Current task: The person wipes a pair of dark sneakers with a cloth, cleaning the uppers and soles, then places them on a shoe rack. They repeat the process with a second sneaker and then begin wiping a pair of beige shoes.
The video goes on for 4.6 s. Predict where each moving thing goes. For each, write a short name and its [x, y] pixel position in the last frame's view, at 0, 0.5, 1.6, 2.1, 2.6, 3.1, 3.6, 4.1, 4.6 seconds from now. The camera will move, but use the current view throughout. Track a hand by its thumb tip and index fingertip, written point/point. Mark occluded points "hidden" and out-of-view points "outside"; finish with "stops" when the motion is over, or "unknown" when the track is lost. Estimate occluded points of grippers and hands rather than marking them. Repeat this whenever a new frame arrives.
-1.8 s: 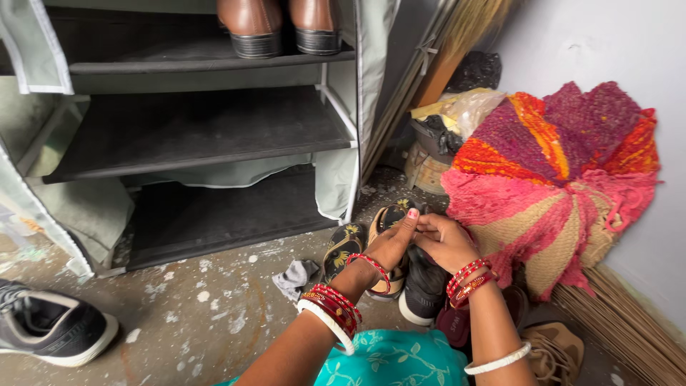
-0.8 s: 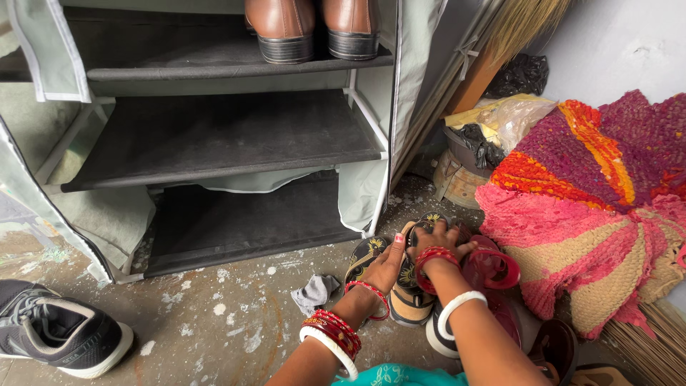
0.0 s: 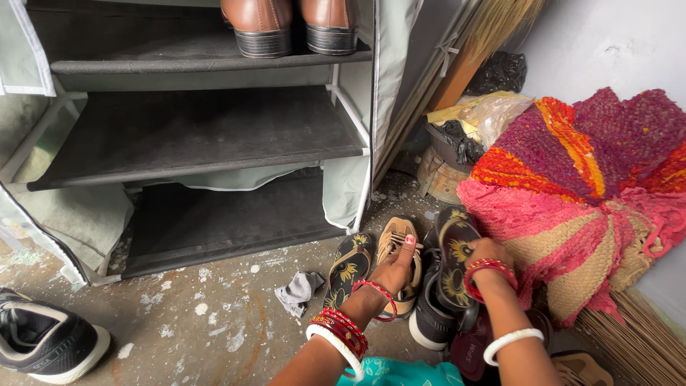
dark grey sneaker with white sole: [434, 300] [434, 300] [436, 288] [438, 280] [433, 245] [317, 298] [199, 312] [181, 336] [189, 328]
black flip-flop with yellow flowers: [456, 258] [513, 292] [507, 307] [507, 307] [507, 307] [507, 307] [507, 307] [507, 307] hidden
left hand: [409, 237]/[405, 244] [419, 238]/[422, 252] [423, 250]/[423, 254] [414, 250]/[410, 261] [404, 239]/[401, 239] [333, 225]/[338, 224] [228, 255]/[242, 256] [225, 281]/[220, 280] [225, 328]/[231, 285]
right hand: [471, 262]/[470, 244] [524, 292]/[530, 288] [429, 305]/[445, 270] [433, 290]/[451, 255] [449, 237]/[455, 208] [367, 246]/[370, 217] [253, 287]/[255, 263] [246, 301]/[239, 283] [293, 296]/[291, 266]

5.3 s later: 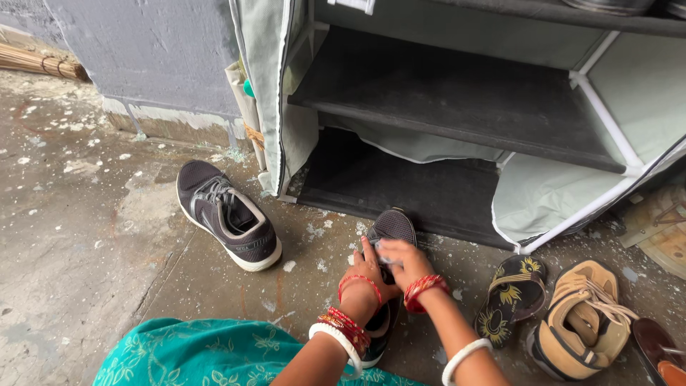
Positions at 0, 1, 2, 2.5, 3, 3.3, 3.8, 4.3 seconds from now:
small grey cloth: [386, 257] [406, 219] [399, 218] [411, 239] [412, 259] [427, 286] [424, 295] [423, 296]
left hand: [405, 294]/[359, 235] [401, 295]/[356, 242] [402, 293]/[357, 239] [404, 293]/[358, 239] [401, 285]/[359, 241] [387, 269]/[361, 241] [407, 301]/[360, 244] [405, 320]/[359, 244]
right hand: [393, 262]/[381, 247] [419, 221]/[406, 215] [392, 242]/[376, 229] [411, 244]/[411, 230] [406, 263]/[407, 252] [421, 287]/[419, 279] [423, 293]/[421, 282] [421, 300]/[422, 290]

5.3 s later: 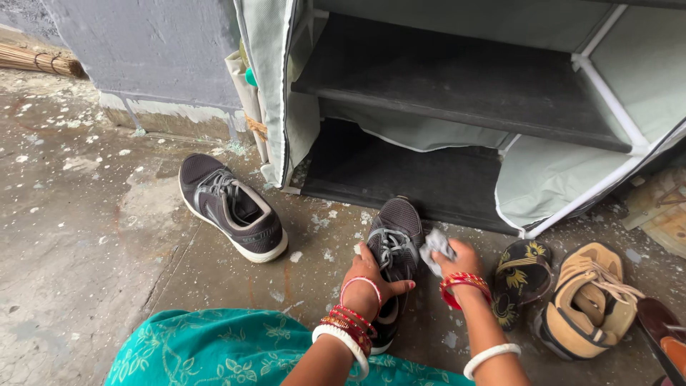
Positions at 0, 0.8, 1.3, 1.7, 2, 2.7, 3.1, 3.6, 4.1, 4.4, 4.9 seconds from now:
dark grey sneaker with white sole: [391, 270] [389, 271] [389, 270] [389, 267] [389, 268] [389, 271] [389, 271] [388, 274] [389, 276] [386, 273] [441, 263]
small grey cloth: [435, 249] [367, 238] [358, 240] [395, 197] [421, 227] [408, 252] [413, 261] [410, 263] [431, 292] [421, 279] [462, 226]
left hand: [412, 289]/[354, 241] [411, 288]/[360, 245] [409, 288]/[357, 247] [409, 287]/[354, 239] [409, 286]/[353, 238] [400, 273]/[356, 237] [397, 271]/[355, 240] [397, 276]/[366, 239] [391, 289]/[381, 264] [401, 355]/[376, 322] [451, 245]/[438, 240]
right hand: [432, 254]/[440, 245] [385, 236]/[370, 231] [365, 239]/[356, 238] [404, 199]/[395, 192] [423, 234]/[419, 226] [417, 261]/[416, 248] [417, 272]/[422, 262] [415, 276]/[409, 258] [450, 291]/[440, 266] [422, 303]/[416, 283] [464, 226]/[454, 216]

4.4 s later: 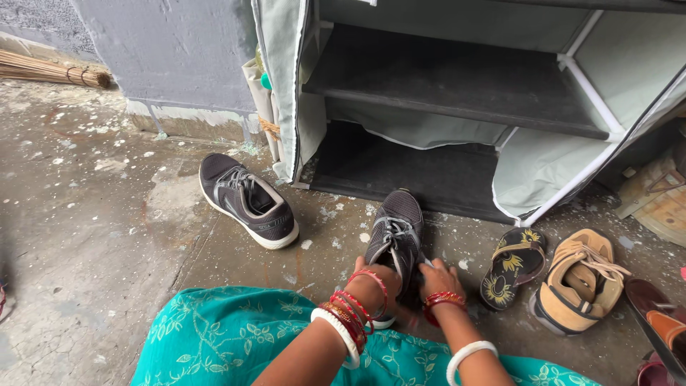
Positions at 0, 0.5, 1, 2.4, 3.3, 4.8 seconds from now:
dark grey sneaker with white sole: [391, 253] [438, 236] [426, 219] [423, 220] [429, 232] [387, 183]
small grey cloth: [426, 264] [458, 207] [444, 184] [463, 205] [416, 211] [408, 159]
left hand: [406, 324]/[384, 298] [445, 218]/[436, 217] [419, 165]/[418, 192] [414, 156]/[416, 186] [431, 162]/[430, 190] [368, 137]/[380, 137]
right hand: [427, 285]/[421, 267] [460, 206]/[451, 198] [456, 203]/[443, 185] [466, 206]/[457, 189] [463, 199]/[431, 188] [414, 177]/[413, 160]

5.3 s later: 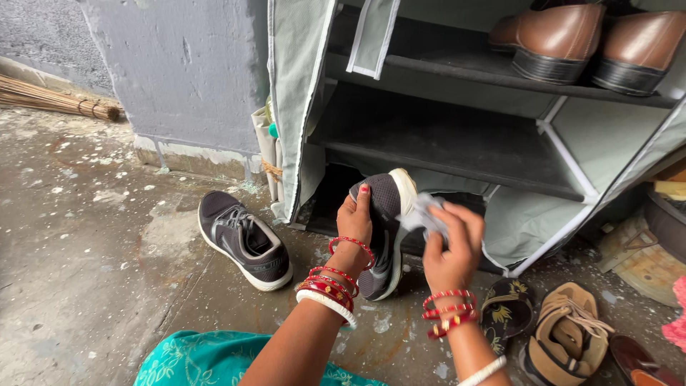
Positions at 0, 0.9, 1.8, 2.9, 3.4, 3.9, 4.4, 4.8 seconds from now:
dark grey sneaker with white sole: [384, 232] [383, 235] [377, 230] [387, 232] [418, 254] [407, 267] [408, 277] [400, 276]
small grey cloth: [423, 216] [405, 201] [406, 228] [409, 284] [444, 227] [450, 250] [444, 275] [448, 280]
left hand: [362, 188]/[374, 189] [384, 203]/[389, 209] [373, 195]/[379, 197] [387, 198]/[385, 193] [408, 189]/[410, 226] [405, 206]/[402, 222] [424, 216]/[410, 232] [413, 298]/[408, 285]
right hand: [436, 234]/[429, 218] [418, 219]/[411, 201] [410, 238]/[418, 225] [418, 281]/[419, 271] [470, 221]/[445, 215] [452, 257]/[439, 244] [434, 281]/[425, 272] [457, 280]/[452, 268]

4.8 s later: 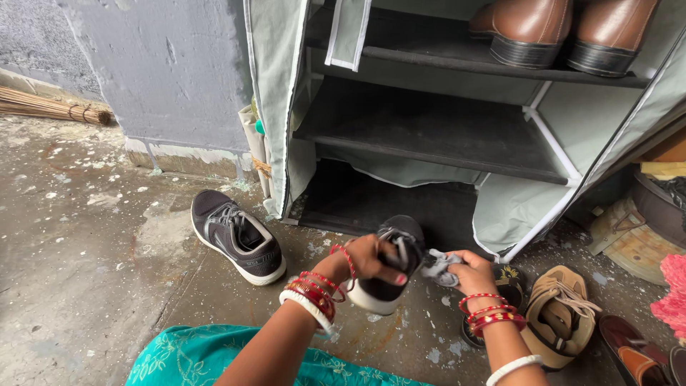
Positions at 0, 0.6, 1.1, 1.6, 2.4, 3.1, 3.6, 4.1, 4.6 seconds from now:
dark grey sneaker with white sole: [390, 264] [378, 284] [384, 280] [383, 274] [379, 277] [385, 274] [381, 273] [388, 286] [376, 288]
small grey cloth: [441, 267] [425, 267] [403, 286] [414, 235] [364, 255] [425, 280] [414, 277] [424, 252] [413, 255]
left hand: [403, 284]/[398, 272] [388, 310]/[385, 262] [387, 322]/[384, 256] [388, 321]/[388, 261] [386, 321]/[386, 266] [390, 320]/[386, 263] [388, 320]/[386, 262] [369, 295]/[367, 282] [377, 302]/[384, 279]
right hand: [449, 267]/[444, 255] [434, 270]/[435, 261] [400, 297]/[408, 293] [416, 239]/[420, 233] [367, 249]/[365, 245] [427, 277]/[424, 273] [413, 283]/[420, 279] [431, 256]/[426, 244] [424, 255]/[411, 247]

